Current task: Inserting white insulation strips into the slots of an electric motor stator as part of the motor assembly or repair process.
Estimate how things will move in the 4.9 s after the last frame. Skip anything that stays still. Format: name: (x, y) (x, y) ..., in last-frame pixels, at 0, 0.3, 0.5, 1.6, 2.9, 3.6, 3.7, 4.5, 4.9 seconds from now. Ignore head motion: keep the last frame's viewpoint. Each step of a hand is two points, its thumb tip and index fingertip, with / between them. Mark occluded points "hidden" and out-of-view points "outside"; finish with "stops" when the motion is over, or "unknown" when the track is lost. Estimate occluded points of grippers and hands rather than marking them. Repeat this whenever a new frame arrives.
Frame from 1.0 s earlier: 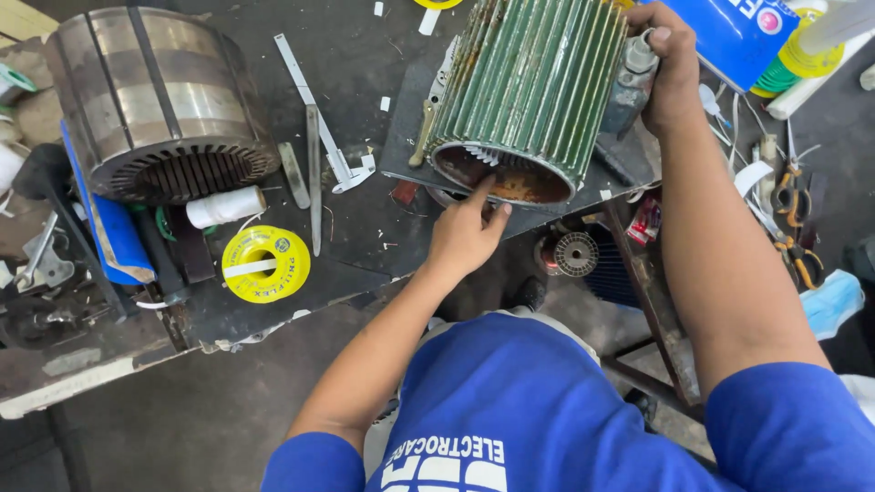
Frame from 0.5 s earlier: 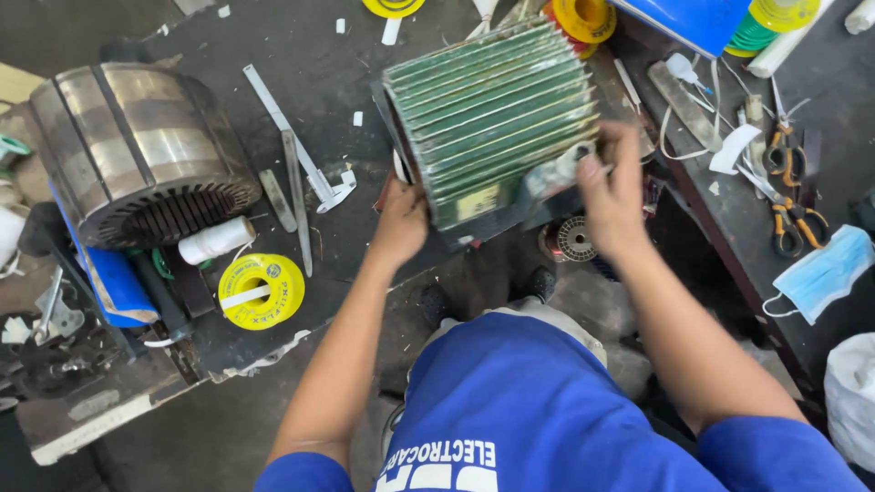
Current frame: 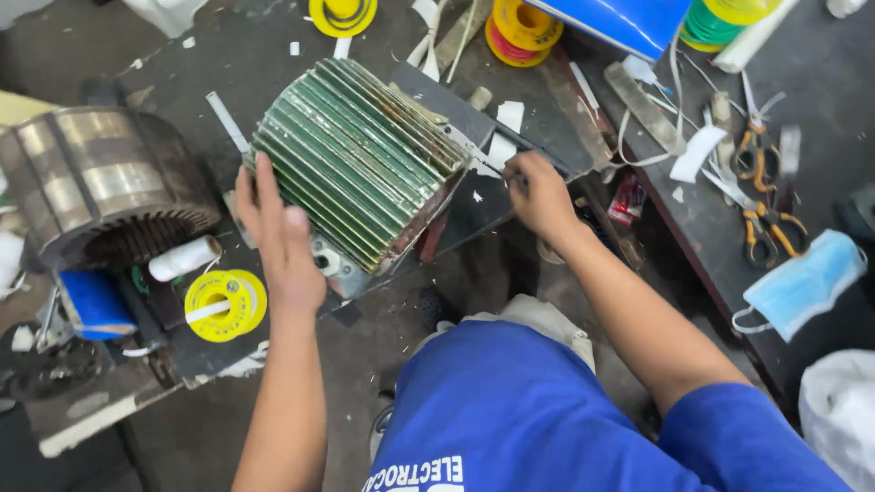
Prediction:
green finned motor stator housing: (358, 171) (371, 155) (382, 150) (384, 148) (384, 148) hidden hidden hidden hidden
white insulation paper strip: hidden (490, 156) (500, 152) (560, 187) (352, 403) (376, 438) (382, 446) (445, 471) (441, 448)
left hand: (297, 210)/(265, 161) (306, 185)/(281, 140) (330, 181)/(300, 139) (571, 192)/(569, 203) (355, 410)/(358, 411) (370, 457)/(370, 451) (378, 461)/(375, 462) outside (439, 486)/(447, 474)
right hand: (511, 182)/(505, 171) (504, 165)/(502, 158) (510, 157)/(506, 153) (580, 190)/(577, 198) (378, 382)/(374, 384) (375, 439)/(369, 434) (393, 452)/(363, 456) (459, 456)/(431, 468) (446, 442)/(433, 449)

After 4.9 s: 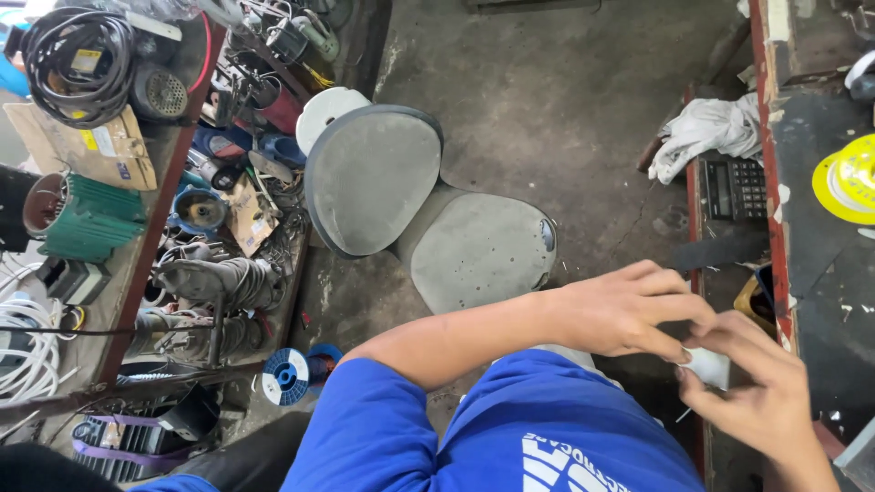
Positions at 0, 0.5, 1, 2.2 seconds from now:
white insulation paper strip: (707, 366) (728, 348) (757, 351) outside
left hand: (681, 348)/(679, 358) (694, 311)/(699, 330) (734, 327)/(725, 333) outside
right hand: (685, 363)/(690, 349) (698, 344)/(706, 323) (727, 355)/(730, 332) outside

